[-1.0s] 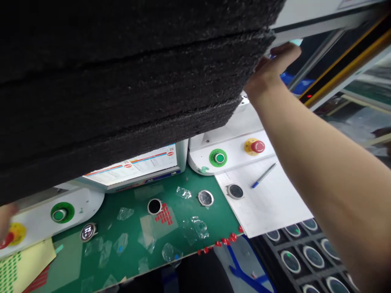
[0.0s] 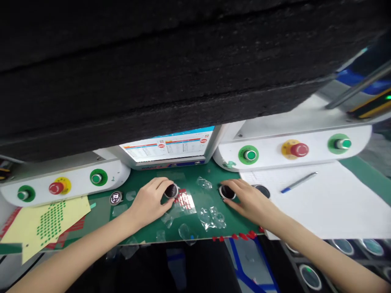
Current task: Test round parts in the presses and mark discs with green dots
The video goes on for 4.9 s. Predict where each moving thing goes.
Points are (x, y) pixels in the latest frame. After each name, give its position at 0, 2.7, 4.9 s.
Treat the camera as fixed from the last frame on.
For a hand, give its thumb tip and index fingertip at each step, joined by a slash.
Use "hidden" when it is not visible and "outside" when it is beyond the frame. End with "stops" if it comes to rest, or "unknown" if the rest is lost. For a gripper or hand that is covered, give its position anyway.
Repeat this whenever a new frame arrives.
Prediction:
round silver watch case: (171, 191) hidden (46, 143)
right hand: (226, 196)/(219, 187) (267, 112)/(276, 113) (177, 181)/(195, 188)

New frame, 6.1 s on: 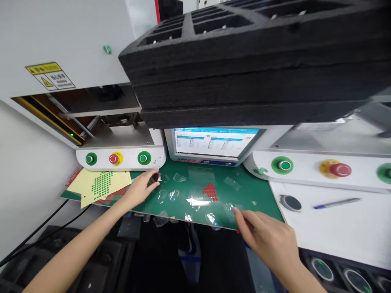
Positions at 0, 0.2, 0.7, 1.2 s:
round silver watch case: (155, 177) (181, 221) outside outside
left hand: (159, 180)/(161, 172) (178, 219)/(188, 211) outside outside
right hand: (237, 209)/(244, 225) (227, 245)/(226, 245) outside outside

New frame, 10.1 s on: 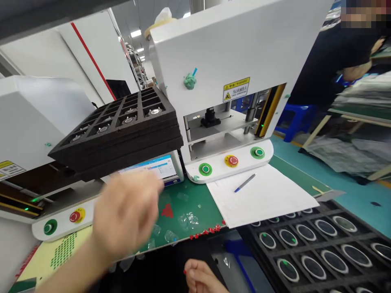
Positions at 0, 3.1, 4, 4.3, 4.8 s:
small red plug: (185, 271) outside outside hidden hidden
left hand: (151, 193)/(163, 185) outside outside outside outside
right hand: (192, 270)/(190, 273) outside outside outside outside

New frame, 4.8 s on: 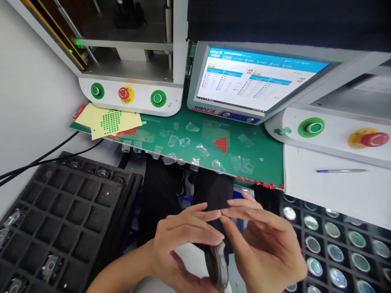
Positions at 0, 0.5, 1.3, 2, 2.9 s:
round silver watch case: (218, 265) (211, 261) (211, 244) (214, 256) (195, 223)
small red plug: hidden hidden (239, 234) (208, 213) (219, 211)
left hand: outside/(223, 241) outside/(218, 233) (217, 272)/(216, 221) (218, 285)/(223, 227) (200, 215)/(199, 227)
right hand: (224, 216)/(250, 214) (226, 219)/(244, 223) (225, 254)/(234, 236) (228, 277)/(210, 217) (223, 228)/(221, 213)

